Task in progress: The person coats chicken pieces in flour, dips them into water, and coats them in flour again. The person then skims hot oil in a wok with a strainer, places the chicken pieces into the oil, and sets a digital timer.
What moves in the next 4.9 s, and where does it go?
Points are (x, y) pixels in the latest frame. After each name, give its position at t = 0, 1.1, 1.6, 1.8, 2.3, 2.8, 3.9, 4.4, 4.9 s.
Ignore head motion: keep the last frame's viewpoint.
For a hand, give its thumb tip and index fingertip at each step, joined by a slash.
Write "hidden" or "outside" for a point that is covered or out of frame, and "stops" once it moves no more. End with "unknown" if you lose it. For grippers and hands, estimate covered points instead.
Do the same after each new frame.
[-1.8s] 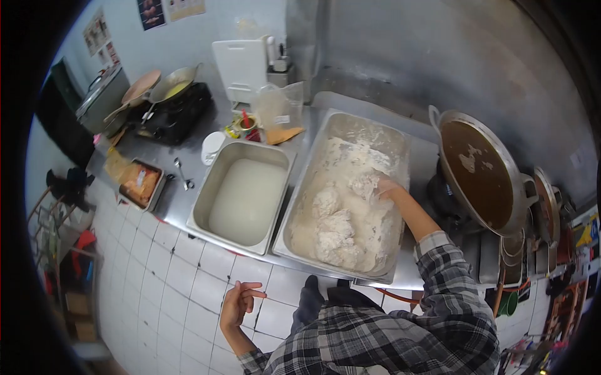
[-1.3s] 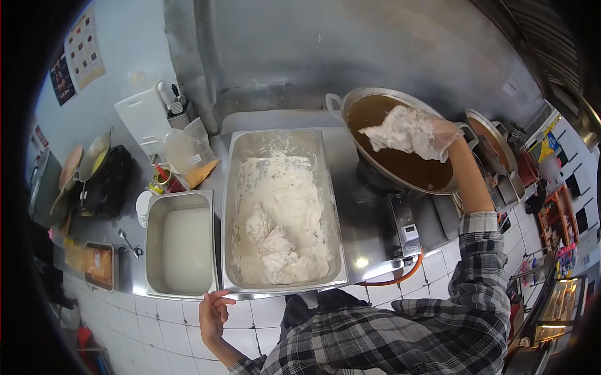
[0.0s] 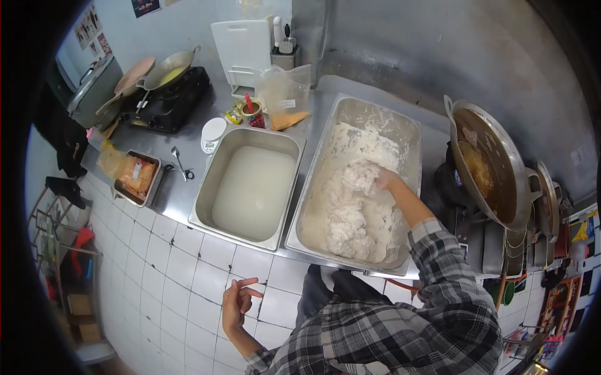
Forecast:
flour-coated chicken piece: (360, 176) (479, 170) (479, 177) (479, 177) (479, 177) (479, 177) hidden hidden hidden
flour-coated chicken piece: hidden hidden (354, 189) (344, 193) (377, 169) (499, 151) hidden hidden hidden
flour-coated chicken piece: hidden hidden hidden hidden (337, 190) (337, 190) (337, 190) (353, 168) (527, 178)
left hand: (233, 279)/(255, 281) (286, 252)/(305, 259) (262, 269)/(281, 271) (249, 280)/(270, 280) (251, 265)/(271, 267) (273, 254)/(293, 259) (241, 292)/(261, 291) (254, 260)/(276, 263) (442, 279)/(441, 278)
right hand: (362, 178)/(352, 167) (489, 162)/(488, 156) (364, 195)/(365, 192) (359, 198)/(357, 195) (380, 165)/(381, 157) (507, 155)/(508, 148) (343, 172)/(344, 171) (356, 158)/(357, 156) (533, 151)/(525, 140)

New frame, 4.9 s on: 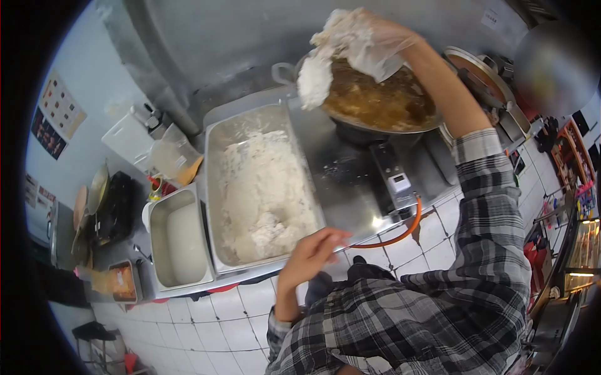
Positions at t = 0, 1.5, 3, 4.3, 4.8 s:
white digital timer: (399, 182) (232, 358) (320, 222) hidden hidden
left hand: (336, 237)/(345, 234) outside/(89, 338) (315, 234)/(299, 211) (176, 306)/(195, 288) (166, 326)/(169, 310)
right hand: (328, 41)/(318, 39) (354, 34)/(371, 32) (301, 173)/(298, 169) (277, 202)/(271, 203) (275, 189)/(271, 190)

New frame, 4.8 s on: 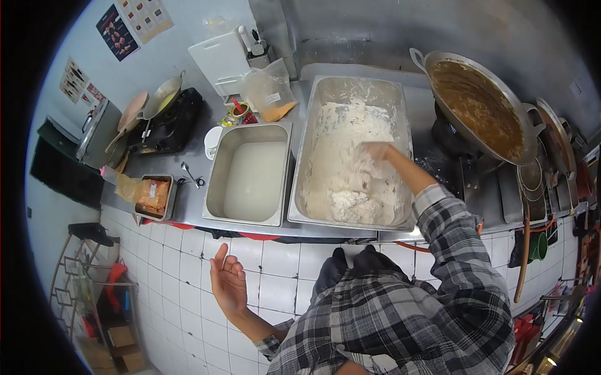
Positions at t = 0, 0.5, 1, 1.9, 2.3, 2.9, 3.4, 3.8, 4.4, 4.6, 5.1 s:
flour-coated chicken piece: (363, 169) (359, 173) (356, 170) (355, 175) (347, 177) (353, 179) (366, 166) (364, 174) (363, 149) (354, 150) (458, 79)
left hand: (210, 261)/(222, 243) (222, 261)/(231, 245) (219, 263)/(228, 246) (229, 219)/(238, 209) (289, 191)/(290, 181) (291, 191)/(293, 181) (301, 194)/(304, 184) (308, 201)/(311, 188) (309, 199)/(309, 184) (311, 197)/(311, 184) (312, 199)/(313, 191)
right hand: (363, 161)/(358, 160) (376, 168)/(377, 161) (379, 165)/(378, 161) (356, 154)/(355, 149) (323, 184)/(320, 174) (359, 168)/(357, 166) (365, 153)/(367, 148) (364, 161)/(363, 156) (367, 137)/(365, 130) (368, 132)/(368, 124) (467, 94)/(468, 92)

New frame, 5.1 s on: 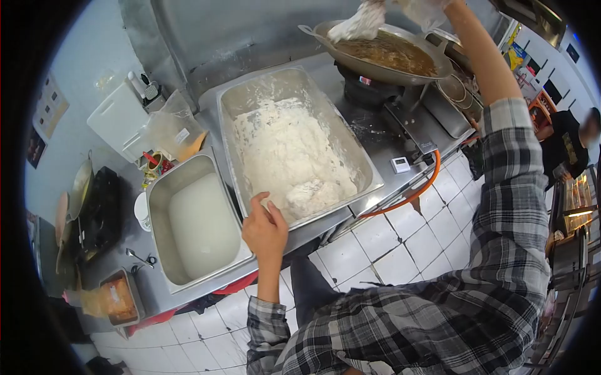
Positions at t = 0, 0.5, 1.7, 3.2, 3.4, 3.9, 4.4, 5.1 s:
flour-coated chicken piece: (357, 24) hidden (427, 59) hidden hidden hidden hidden hidden
flour-coated chicken piece: (306, 195) (306, 195) (299, 182) (415, 39) (415, 39) hidden hidden hidden
flour-coated chicken piece: (327, 194) (327, 194) (327, 194) (327, 194) (327, 194) (313, 193) (301, 192) (334, 73)
left hand: (270, 204)/(267, 195) (277, 202)/(274, 202) (277, 198)/(276, 205) (270, 199)/(276, 209) (268, 201)/(272, 209) stops
right hand: (372, 30)/(372, 29) (417, 42)/(416, 39) (302, 179)/(295, 173) (376, 5)/(374, 5) outside (298, 188)/(290, 193) (299, 201)/(291, 200) (340, 72)/(330, 70)

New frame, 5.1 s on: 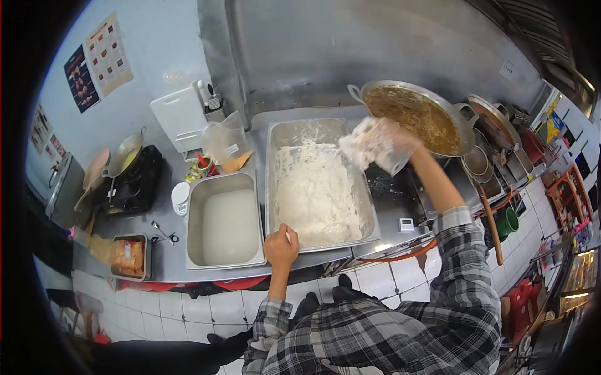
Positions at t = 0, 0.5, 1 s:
flour-coated chicken piece: (360, 147) (425, 131) (428, 143)
right hand: (366, 146)/(360, 141) (429, 124)/(427, 121) (346, 190)/(340, 176)

